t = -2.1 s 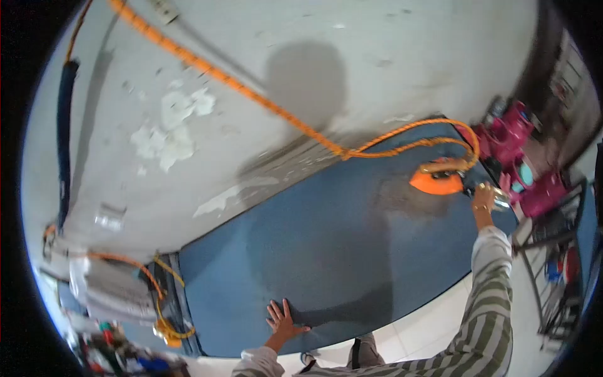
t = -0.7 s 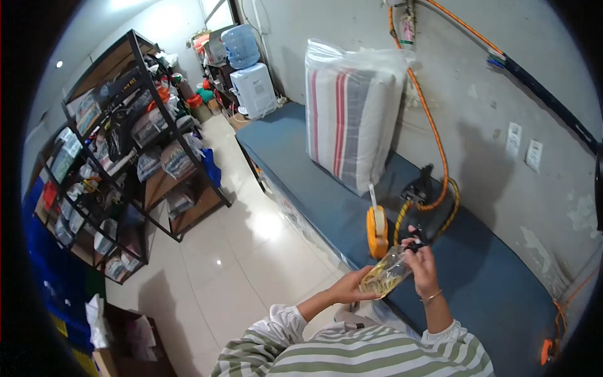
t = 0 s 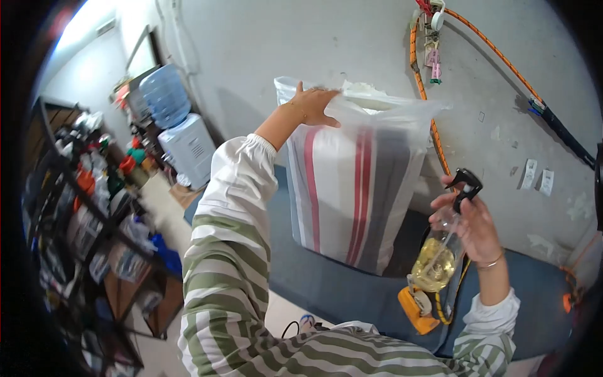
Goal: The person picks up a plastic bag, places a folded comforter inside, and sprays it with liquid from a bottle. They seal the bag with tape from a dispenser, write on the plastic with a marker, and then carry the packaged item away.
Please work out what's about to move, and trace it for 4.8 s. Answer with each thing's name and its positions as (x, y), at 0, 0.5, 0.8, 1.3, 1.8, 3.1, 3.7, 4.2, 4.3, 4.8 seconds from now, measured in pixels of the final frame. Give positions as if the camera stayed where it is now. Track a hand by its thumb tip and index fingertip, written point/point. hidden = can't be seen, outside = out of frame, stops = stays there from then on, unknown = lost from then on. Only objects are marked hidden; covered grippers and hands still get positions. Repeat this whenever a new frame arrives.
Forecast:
clear spray bottle with yellow liquid: (441, 247) (361, 151) (354, 237) (328, 262) (279, 241) (453, 279) stops
clear plastic bag with striped comforter: (351, 184) (355, 182) (342, 190) (348, 191) (343, 190) (346, 175) (346, 155) (331, 158) (333, 162) (340, 165)
left hand: (339, 115)/(339, 95) (292, 211)/(290, 201) (225, 195)/(222, 180) (213, 220)/(207, 208) (208, 222)/(202, 209) (278, 84)/(275, 88) (260, 57)/(261, 71) (239, 87)/(234, 96) (236, 89)/(232, 96) (252, 101)/(252, 98)
right hand: (466, 197)/(447, 181) (361, 79)/(365, 104) (348, 165)/(362, 193) (324, 178)/(347, 200) (281, 167)/(308, 192) (458, 120)/(456, 133) (444, 70)/(450, 89) (376, 126)/(382, 104) (385, 160)/(389, 144) (428, 126)/(437, 133)

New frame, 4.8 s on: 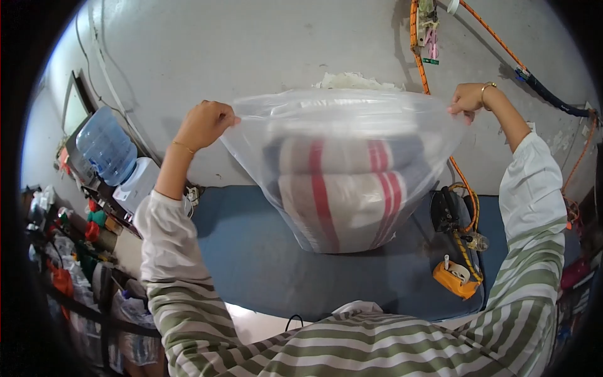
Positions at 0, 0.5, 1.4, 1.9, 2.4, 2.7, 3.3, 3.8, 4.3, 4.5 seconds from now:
clear plastic bag with striped comforter: (339, 170) (338, 149) (329, 155) (322, 157) (335, 169) (349, 171) (357, 180) (364, 183) (346, 176) (329, 177)
orange tape dispenser: (456, 279) (456, 279) (456, 279) (456, 279) (456, 279) (456, 279) (428, 265) (417, 249) (413, 256) (413, 256)
left hand: (235, 123)/(234, 119) (329, 113)/(335, 90) (321, 76)/(321, 79) (339, 156)/(334, 146) (340, 165)/(350, 153) (332, 160)/(349, 151) (337, 159)/(349, 152) (339, 159)/(350, 151) (334, 161)/(339, 145) (337, 163)/(331, 151)
right hand: (452, 114)/(459, 119) (367, 159)/(374, 133) (341, 143)/(370, 122) (333, 132)/(330, 121) (398, 93)/(404, 98) (483, 234)/(487, 235) (434, 286)/(441, 277) (431, 260)/(425, 258) (457, 248)/(458, 247) (397, 166)/(395, 175)

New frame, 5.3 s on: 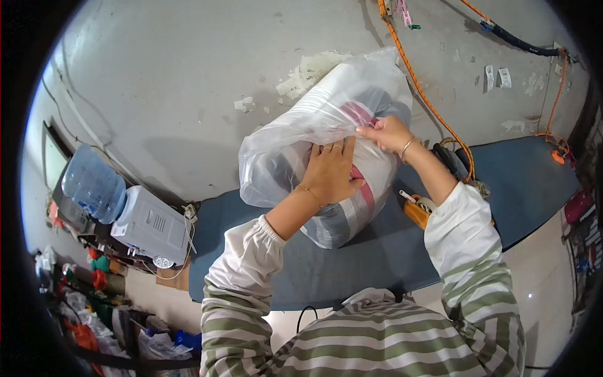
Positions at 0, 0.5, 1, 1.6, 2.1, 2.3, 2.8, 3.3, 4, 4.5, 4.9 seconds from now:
clear plastic bag with striped comforter: (325, 151) (332, 139) (327, 130) (335, 128) (328, 134) (327, 135) (332, 149) (314, 146) (302, 154) (304, 160) (317, 157)
left hand: (360, 181)/(349, 137) (284, 158)/(273, 110) (233, 166)/(229, 156) (217, 171)/(215, 159) (212, 202)/(215, 182) (217, 188)/(221, 167) (327, 252)/(328, 241) (354, 249)/(354, 249) (324, 239)/(326, 239) (343, 251)/(346, 246) (346, 249)/(350, 246)
right hand: (357, 128)/(375, 139) (400, 129)/(414, 142) (365, 52)/(379, 60) (370, 47)/(385, 52) (389, 62)/(395, 63) (400, 82)/(399, 91) (383, 138)/(382, 125) (336, 137)/(319, 129) (345, 276)/(333, 243) (375, 261)/(364, 257) (439, 219)/(438, 223)

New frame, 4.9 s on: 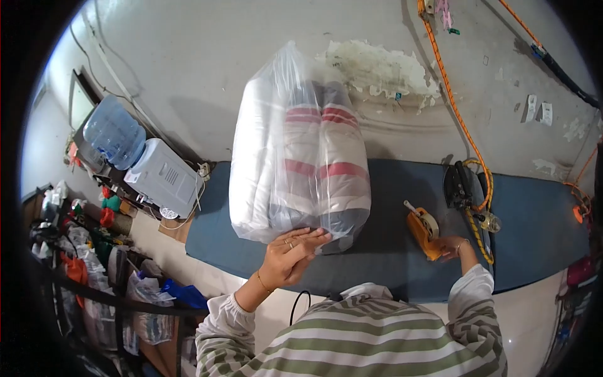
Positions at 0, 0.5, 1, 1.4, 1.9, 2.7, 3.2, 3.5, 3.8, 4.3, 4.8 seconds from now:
clear plastic bag with striped comforter: (301, 156) (298, 155) (294, 156) (298, 156) (287, 154) (279, 144) (301, 166) (303, 181) (297, 192) (294, 192) (315, 196)
left hand: (312, 252)/(316, 250) (312, 250)/(312, 253) (312, 254)/(316, 249) (310, 256)/(312, 252) (285, 64)/(288, 56) (277, 63)/(276, 60) (318, 76)/(317, 76) (315, 84)/(313, 85) (294, 89)/(293, 90) (282, 94)/(283, 96) (316, 98)/(311, 97)
right hand: (437, 240)/(436, 244) (456, 270)/(457, 270) (353, 174)/(369, 176) (368, 189)/(394, 199) (310, 60)/(322, 70) (280, 73)/(295, 82) (313, 89)/(315, 88) (394, 135)/(393, 139) (445, 237)/(445, 242) (460, 271)/(462, 271) (316, 104)/(345, 99)

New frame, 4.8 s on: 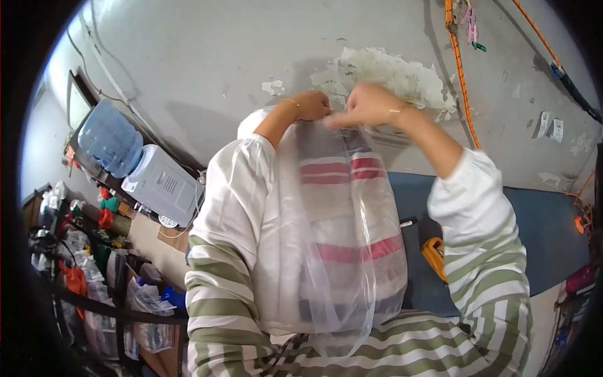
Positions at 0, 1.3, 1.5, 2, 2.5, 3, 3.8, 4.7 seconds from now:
clear plastic bag with striped comforter: (330, 226) (281, 208) (296, 217) (271, 225) (288, 283) (279, 304) (261, 268) (282, 250)
left hand: (330, 114)/(323, 112) (277, 56)/(282, 61) (287, 65)/(282, 67) (211, 227)/(229, 193) (269, 280)/(297, 280) (266, 299)/(273, 308) (288, 285)/(288, 269) (280, 254)/(278, 248)
right hand: (336, 127)/(366, 121) (290, 361)/(285, 350) (316, 370)/(310, 365) (342, 275)/(360, 229) (351, 273)/(324, 262) (295, 286)/(292, 282) (303, 290)/(294, 293) (320, 246)/(318, 231)

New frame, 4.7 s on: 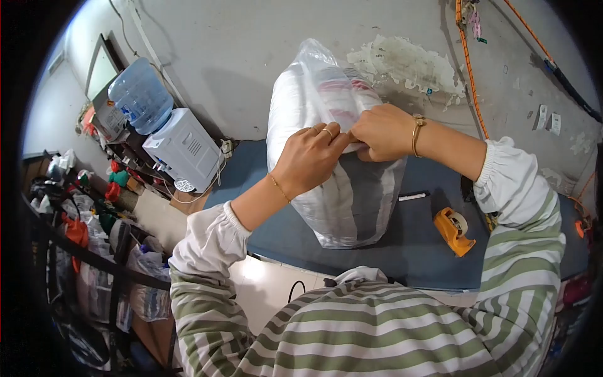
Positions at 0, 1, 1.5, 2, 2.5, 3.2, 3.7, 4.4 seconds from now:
clear plastic bag with striped comforter: (336, 151) (410, 128) (416, 130) (402, 128) (381, 123) (395, 120) (409, 130) (367, 126)
orange tape dispenser: (454, 232) (454, 229) (451, 230) (453, 232) (453, 232) (445, 225) (461, 218) (461, 218)
left hand: (336, 153)/(338, 141) (416, 141)/(425, 144) (418, 140)/(427, 144) (414, 141)/(424, 144) (417, 145)/(425, 147) (401, 150)/(418, 140) (403, 147)/(408, 153) (401, 149)/(405, 153)
right hand: (367, 151)/(366, 140) (466, 233)/(462, 237) (479, 244)/(479, 246) (484, 246)/(485, 247) (430, 119)/(437, 143) (453, 234)/(451, 239) (464, 249)/(464, 249) (408, 142)/(414, 165)

